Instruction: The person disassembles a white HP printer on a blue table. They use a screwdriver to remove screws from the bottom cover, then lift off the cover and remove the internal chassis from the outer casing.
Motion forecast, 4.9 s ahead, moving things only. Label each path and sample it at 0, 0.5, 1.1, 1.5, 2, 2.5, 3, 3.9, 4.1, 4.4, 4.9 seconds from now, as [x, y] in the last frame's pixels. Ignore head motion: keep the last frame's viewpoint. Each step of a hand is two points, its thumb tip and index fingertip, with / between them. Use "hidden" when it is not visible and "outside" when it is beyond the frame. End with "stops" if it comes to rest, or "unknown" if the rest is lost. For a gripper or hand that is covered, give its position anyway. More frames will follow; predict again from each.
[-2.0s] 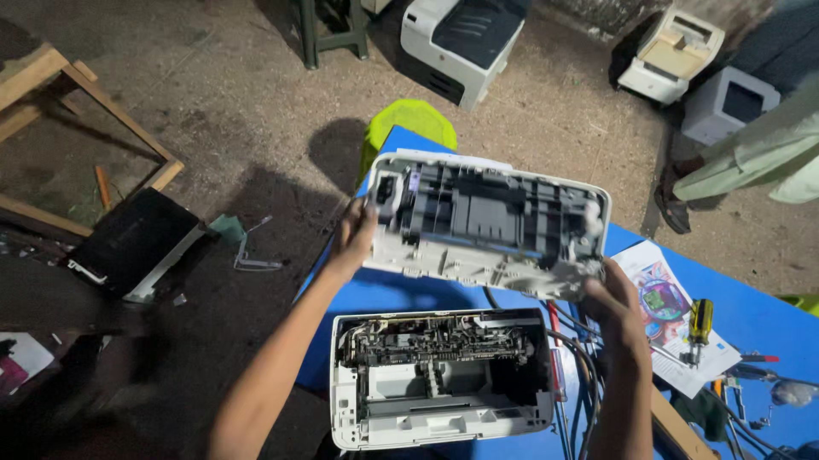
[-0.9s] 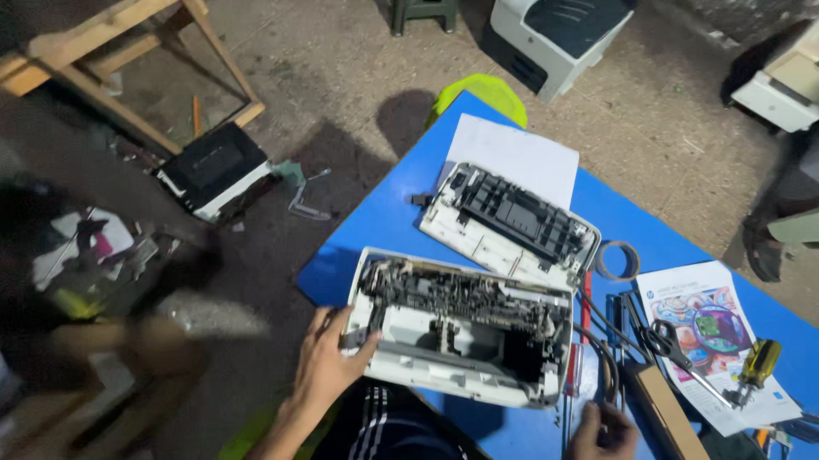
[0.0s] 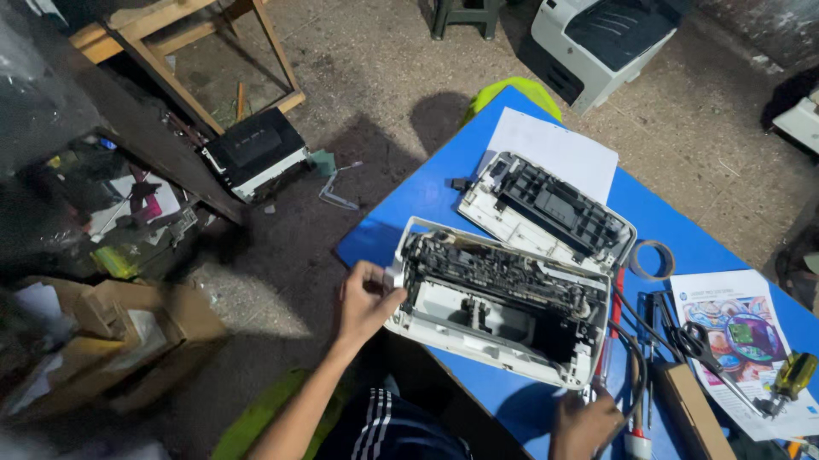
white HP printer body: [499, 303] [488, 298] [492, 304] [496, 316] [487, 324] [470, 335] [451, 338] [487, 321] [481, 311] [481, 299] [497, 298]
long red-handled screwdriver: [601, 379] [601, 379] [601, 379] [601, 379] [601, 379] [601, 379] [601, 379] [601, 379] [601, 379] [601, 379] [674, 391]
left hand: [402, 291]/[383, 280] [402, 289]/[384, 275] [400, 320]/[398, 303] [381, 296]/[397, 307] [357, 302]/[397, 265] [353, 305]/[394, 242] [368, 249]/[403, 234] [431, 221]/[423, 252] [429, 218]/[422, 245] [418, 248]/[411, 248] [469, 288]/[472, 265]
right hand: [575, 393]/[604, 390] [427, 332]/[452, 313] [503, 372]/[541, 365] [601, 358]/[586, 335] [614, 380]/[591, 366] [580, 379]/[587, 348] [600, 359]/[554, 350] [588, 318]/[563, 315] [582, 335]/[560, 329] [606, 398]/[629, 396] [697, 394]/[714, 378]

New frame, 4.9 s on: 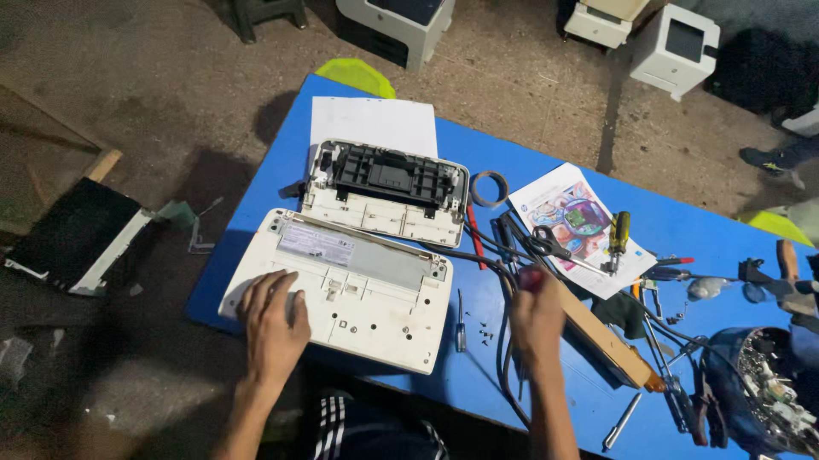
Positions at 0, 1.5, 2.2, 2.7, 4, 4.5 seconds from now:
long red-handled screwdriver: [527, 294] [466, 322] [454, 319] [476, 311] [474, 306] [587, 361]
left hand: [308, 295]/[301, 273] [405, 335]/[417, 336] [411, 338]/[415, 327] [414, 335]/[418, 331] [410, 339]/[411, 330] [394, 309]/[394, 321]
right hand: [529, 292]/[538, 273] [503, 316]/[475, 339] [436, 258]/[447, 283] [458, 268]/[473, 272] [425, 335]/[425, 304] [510, 349]/[522, 313]

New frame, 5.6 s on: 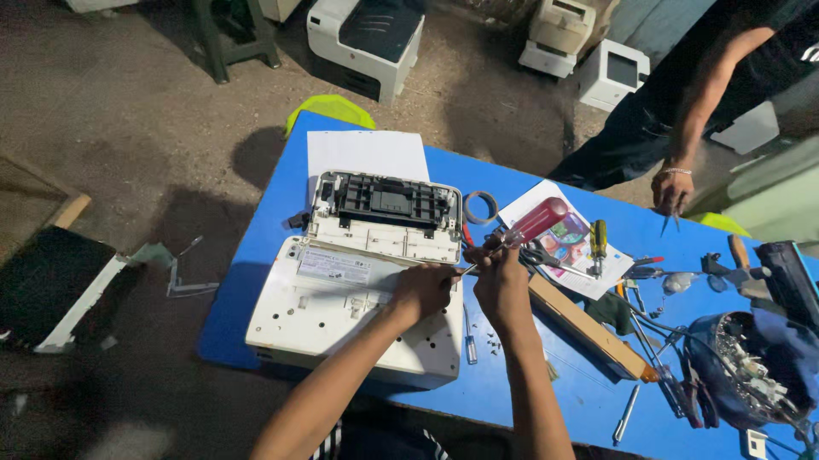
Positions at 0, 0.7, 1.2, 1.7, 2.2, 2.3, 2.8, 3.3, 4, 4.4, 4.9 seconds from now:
long red-handled screwdriver: [504, 243] [506, 214] [501, 218] [513, 225] [498, 225] [495, 231] [505, 227] [554, 237] [312, 173] [281, 186] [277, 178]
left hand: [455, 280]/[461, 275] [466, 270]/[468, 271] [467, 271]/[469, 273] [474, 277]/[465, 272] [466, 274]/[460, 276] [469, 276]/[461, 274] [462, 289]/[451, 279] [453, 279]/[445, 281] [285, 236]/[292, 232] [283, 249]/[292, 244] [279, 248]/[284, 243]
right hand: [485, 253]/[493, 243] [482, 240]/[489, 218] [527, 141]/[516, 181] [522, 155]/[536, 161] [474, 246]/[485, 239] [475, 253]/[477, 246] [476, 259]/[476, 242] [502, 273]/[514, 231] [286, 202]/[291, 184] [263, 206]/[266, 190] [261, 209]/[268, 190]

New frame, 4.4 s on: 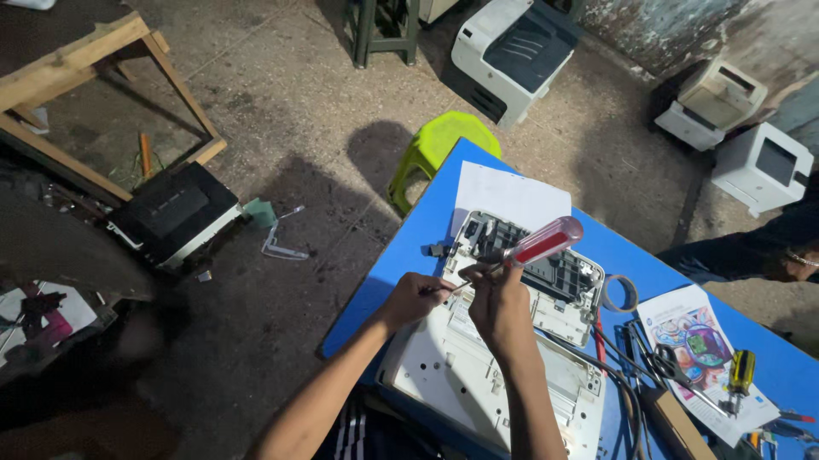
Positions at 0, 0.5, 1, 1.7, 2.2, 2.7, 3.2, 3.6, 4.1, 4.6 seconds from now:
long red-handled screwdriver: [507, 261] [495, 245] [508, 254] [515, 244] [514, 281] [509, 282] [527, 286] [551, 291] [576, 403] [541, 392]
left hand: [446, 294]/[455, 290] [451, 297]/[453, 291] [449, 302]/[454, 303] [452, 311]/[458, 309] [468, 316]/[457, 308] [466, 322]/[453, 309] [469, 322]/[462, 310] [473, 318]/[467, 313] [454, 362]/[454, 369] [462, 403]/[469, 393]
right hand: [479, 273]/[491, 259] [468, 269]/[483, 254] [557, 196]/[543, 231] [560, 190]/[547, 225] [483, 287]/[501, 272] [476, 299]/[480, 288] [482, 302]/[482, 288] [505, 308]/[511, 281] [521, 397]/[526, 383] [502, 401]/[495, 392]

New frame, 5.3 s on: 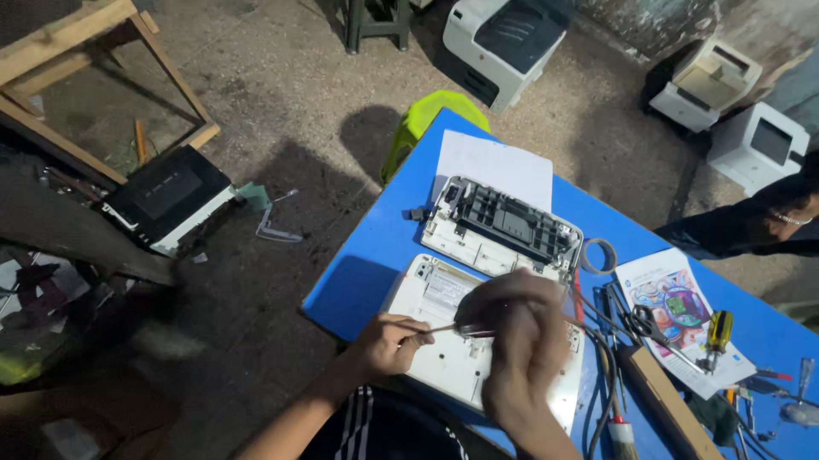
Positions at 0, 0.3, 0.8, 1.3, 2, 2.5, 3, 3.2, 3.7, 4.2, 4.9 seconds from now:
long red-handled screwdriver: [467, 327] [458, 318] [450, 312] [476, 341] [469, 305] [446, 291] [465, 293] [458, 297] [648, 425] [594, 400] [594, 411]
left hand: [428, 338]/[429, 339] [430, 334]/[430, 333] [429, 334]/[428, 327] [434, 339]/[426, 331] [434, 325]/[421, 323] [430, 325]/[425, 316] [428, 338]/[422, 322] [426, 336]/[419, 328] [456, 336]/[456, 350] [512, 393]/[516, 383] [508, 395]/[513, 395]
right hand: [499, 316]/[496, 316] [468, 274]/[469, 305] [434, 267]/[441, 289] [469, 294]/[469, 336] [445, 273]/[470, 253] [450, 332]/[428, 311] [443, 333]/[441, 303] [443, 325]/[438, 300] [657, 412]/[614, 384] [572, 397]/[571, 385] [653, 379]/[650, 380]

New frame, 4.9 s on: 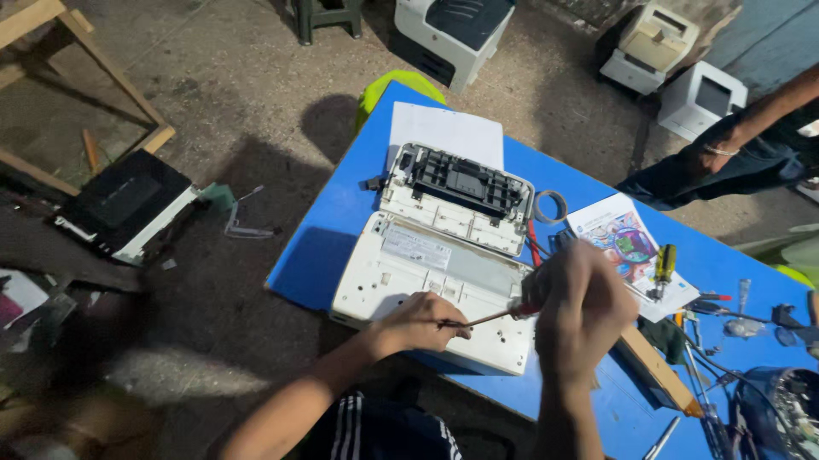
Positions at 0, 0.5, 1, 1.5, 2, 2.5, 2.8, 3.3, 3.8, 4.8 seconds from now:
long red-handled screwdriver: [518, 310] [536, 298] [506, 278] [510, 302] [526, 297] [531, 304] [721, 364] [645, 399] [611, 360] [611, 317]
left hand: [464, 331]/[469, 331] [469, 330]/[468, 322] [470, 328]/[466, 321] [475, 337]/[469, 320] [472, 337]/[463, 321] [464, 333]/[456, 327] [463, 332]/[454, 339] [553, 377]/[555, 358] [552, 337]/[558, 316] [387, 263]/[346, 232]
right hand: [563, 272]/[563, 276] [546, 238]/[538, 272] [485, 287]/[517, 259] [477, 319]/[476, 292] [485, 315]/[487, 302] [488, 323]/[490, 295] [642, 359]/[648, 331] [625, 417]/[628, 419] [614, 390]/[625, 378] [477, 264]/[488, 235]

